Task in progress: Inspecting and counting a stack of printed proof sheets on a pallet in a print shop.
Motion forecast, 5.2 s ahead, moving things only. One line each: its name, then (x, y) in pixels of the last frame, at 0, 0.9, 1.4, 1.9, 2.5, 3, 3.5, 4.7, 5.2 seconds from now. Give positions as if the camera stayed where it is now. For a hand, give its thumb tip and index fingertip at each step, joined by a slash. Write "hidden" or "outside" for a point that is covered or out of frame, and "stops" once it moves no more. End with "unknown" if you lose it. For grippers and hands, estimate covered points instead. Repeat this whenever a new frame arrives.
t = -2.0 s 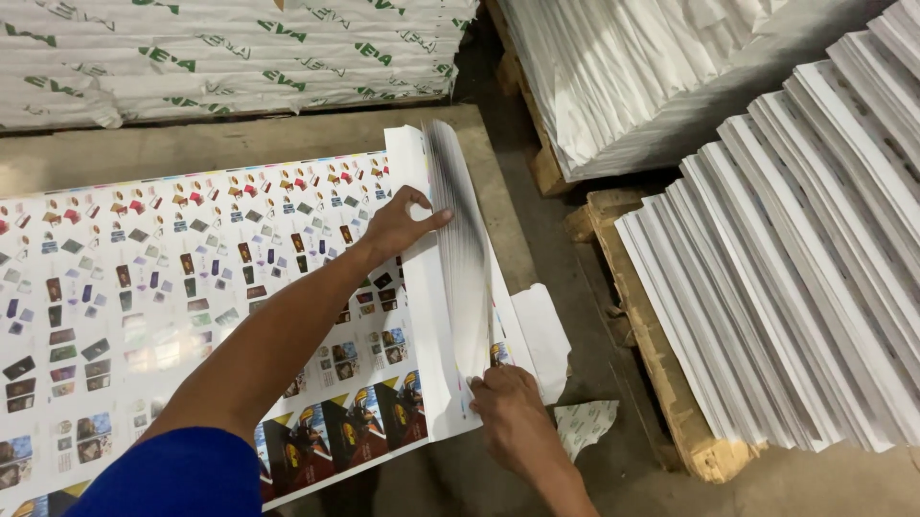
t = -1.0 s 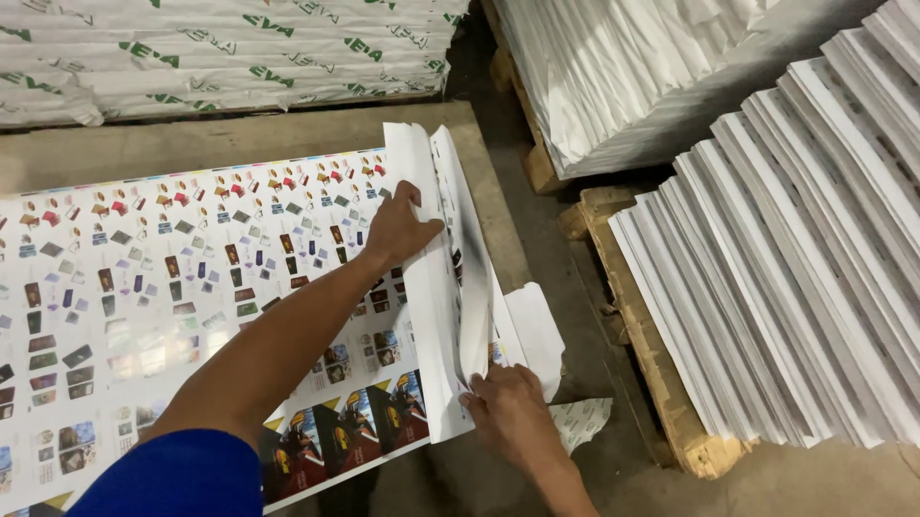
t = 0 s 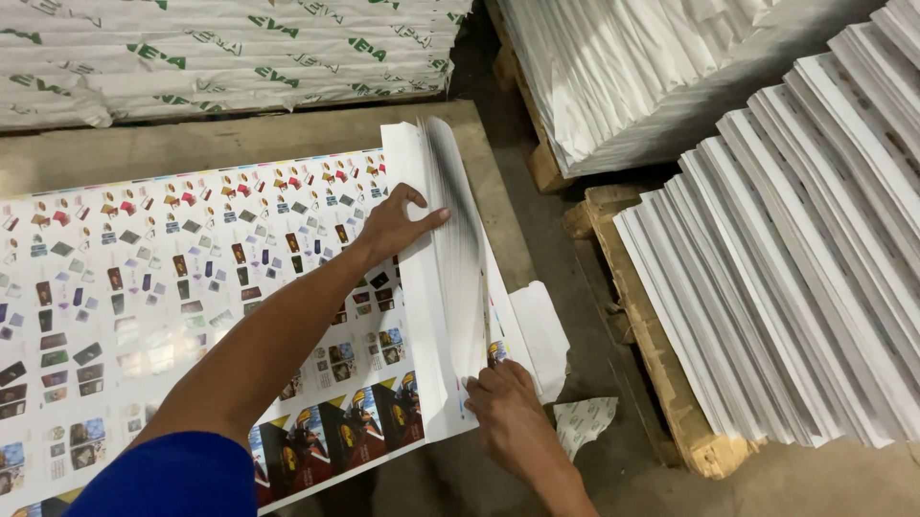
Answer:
left hand: (444, 216)/(419, 208) (427, 223)/(433, 201) (444, 213)/(417, 219) (440, 216)/(416, 216) (432, 214)/(435, 203) (414, 198)/(427, 206) (438, 213)/(416, 216) (417, 215)/(432, 203) (437, 205)/(418, 215)
right hand: (476, 410)/(467, 398) (490, 392)/(491, 389) (483, 415)/(465, 400) (474, 410)/(463, 390) (488, 401)/(479, 392) (472, 413)/(459, 395) (474, 413)/(463, 393) (496, 388)/(492, 375) (475, 411)/(464, 388)

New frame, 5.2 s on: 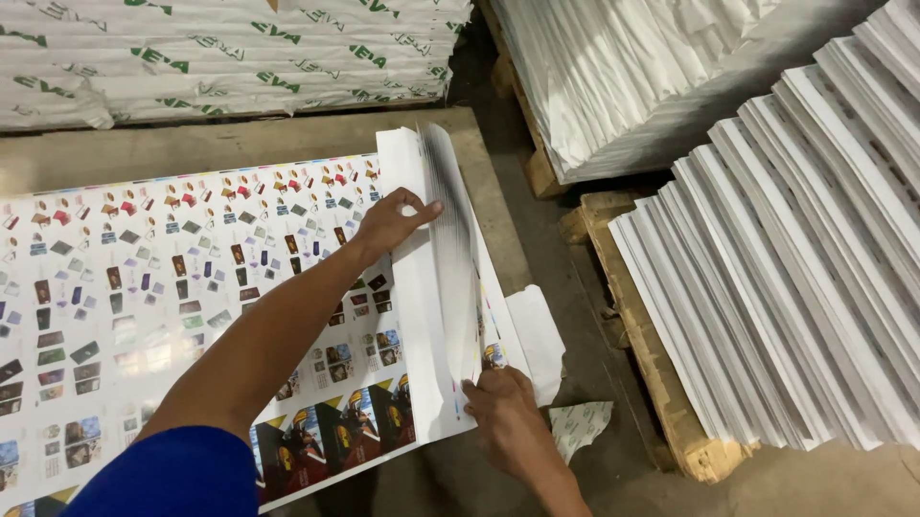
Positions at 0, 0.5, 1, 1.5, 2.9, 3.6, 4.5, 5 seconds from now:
left hand: (439, 209)/(420, 219) (442, 221)/(420, 216) (435, 226)/(418, 216) (426, 221)/(439, 209) (440, 222)/(419, 211) (443, 222)/(421, 215) (439, 220)/(426, 218) (439, 225)/(418, 209)

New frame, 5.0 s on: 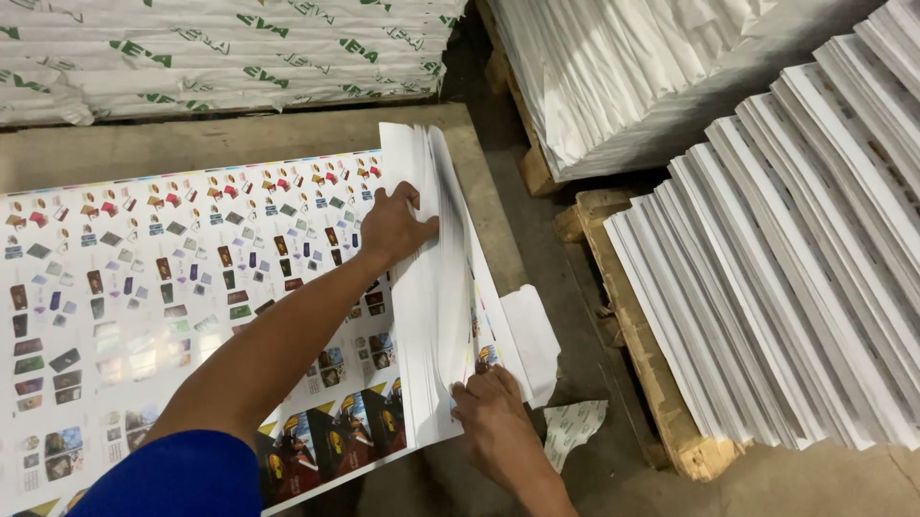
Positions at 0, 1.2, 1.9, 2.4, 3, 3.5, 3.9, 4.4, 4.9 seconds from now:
left hand: (433, 222)/(411, 207) (426, 225)/(433, 221) (421, 197)/(416, 225) (436, 209)/(412, 227) (433, 212)/(412, 224) (427, 231)/(408, 217) (416, 211)/(433, 205) (431, 195)/(417, 217) (433, 206)/(414, 212)
right hand: (460, 415)/(452, 398) (488, 387)/(492, 382) (472, 404)/(466, 388) (470, 405)/(465, 385) (471, 408)/(465, 388) (465, 404)/(465, 387) (478, 404)/(471, 380) (469, 410)/(458, 390) (466, 409)/(458, 389)

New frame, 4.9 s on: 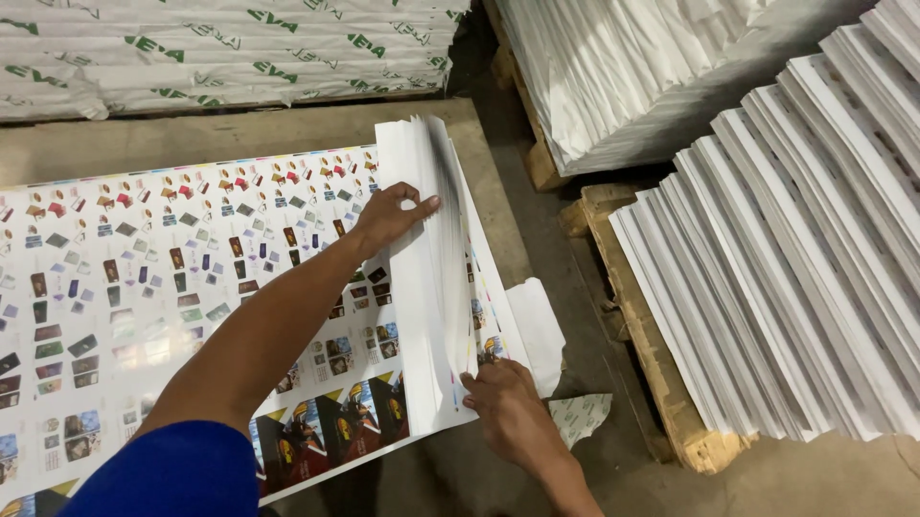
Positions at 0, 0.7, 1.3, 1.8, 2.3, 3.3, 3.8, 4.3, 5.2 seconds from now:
batch of printed proof sheets: (250, 306) (249, 309) (240, 329) (154, 373) (159, 366) (190, 316) stops
batch of printed proof sheets: hidden hidden (407, 303) (407, 303) (407, 303) (407, 303) (407, 303) (407, 303) (439, 276)
left hand: (438, 203)/(420, 209) (437, 225)/(421, 201) (265, 230)/(247, 206) outside (11, 246)/outside (345, 366)/(346, 310) (379, 284)/(365, 264) (365, 259)/(356, 232) (395, 250)/(385, 245)
right hand: (471, 404)/(463, 384) (472, 405)/(461, 388) (533, 389)/(539, 384) (535, 394)/(554, 382) (533, 394)/(552, 386) (523, 380)/(541, 368) (485, 355)/(493, 352) (497, 347)/(512, 346) (471, 372)/(470, 362)

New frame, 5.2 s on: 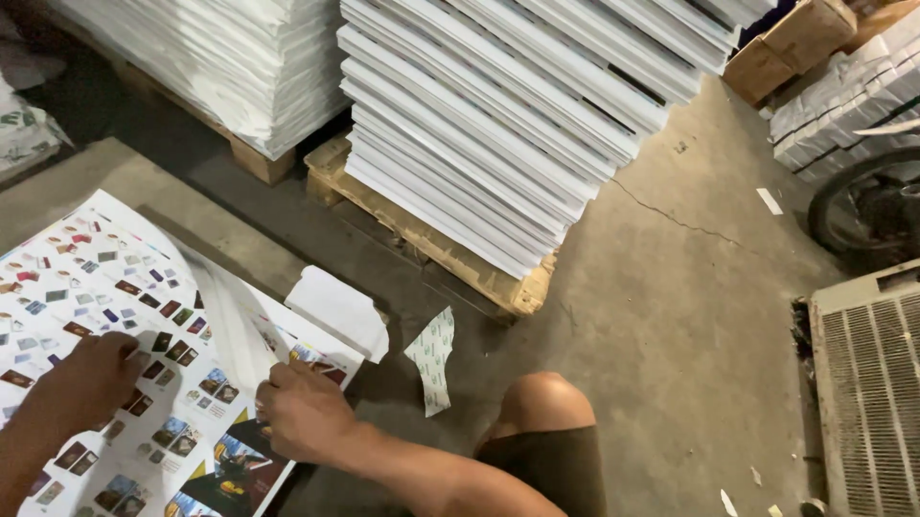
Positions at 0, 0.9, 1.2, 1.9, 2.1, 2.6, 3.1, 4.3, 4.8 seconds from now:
batch of printed proof sheets: (151, 366) (151, 399) (125, 407) (132, 406) (122, 410) (125, 413) (128, 410) (101, 412) (106, 420)
left hand: (136, 357)/(126, 358) (186, 343)/(171, 321) (174, 343)/(168, 322) (162, 326)/(168, 342) (155, 326)/(164, 331) (163, 325)/(175, 333) (143, 303)/(172, 324) (85, 290)/(161, 322) (116, 293)/(135, 344)
right hand: (273, 415)/(268, 407) (344, 379)/(361, 373) (308, 398)/(319, 381) (331, 389)/(320, 366) (323, 379)/(328, 354) (313, 387)/(313, 367) (329, 376)/(335, 354) (288, 418)/(283, 408) (305, 417)/(286, 402)

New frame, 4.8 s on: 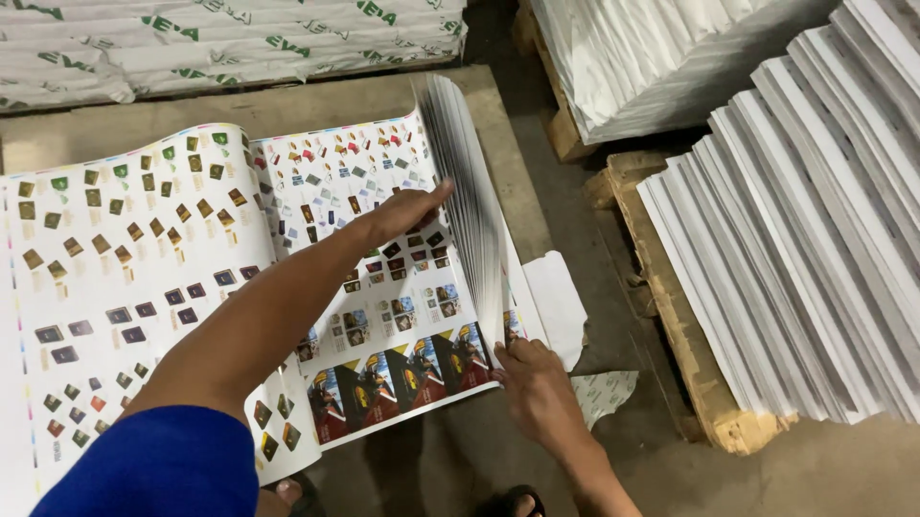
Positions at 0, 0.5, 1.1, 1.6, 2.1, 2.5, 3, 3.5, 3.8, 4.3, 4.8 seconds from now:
left hand: (444, 182)/(422, 224) (461, 201)/(419, 229) (466, 205)/(443, 228) (464, 206)/(441, 226) (456, 217)/(442, 221) (444, 202)/(438, 141) (442, 171)/(445, 177) (441, 162)/(432, 168) (453, 176)/(433, 169) stops

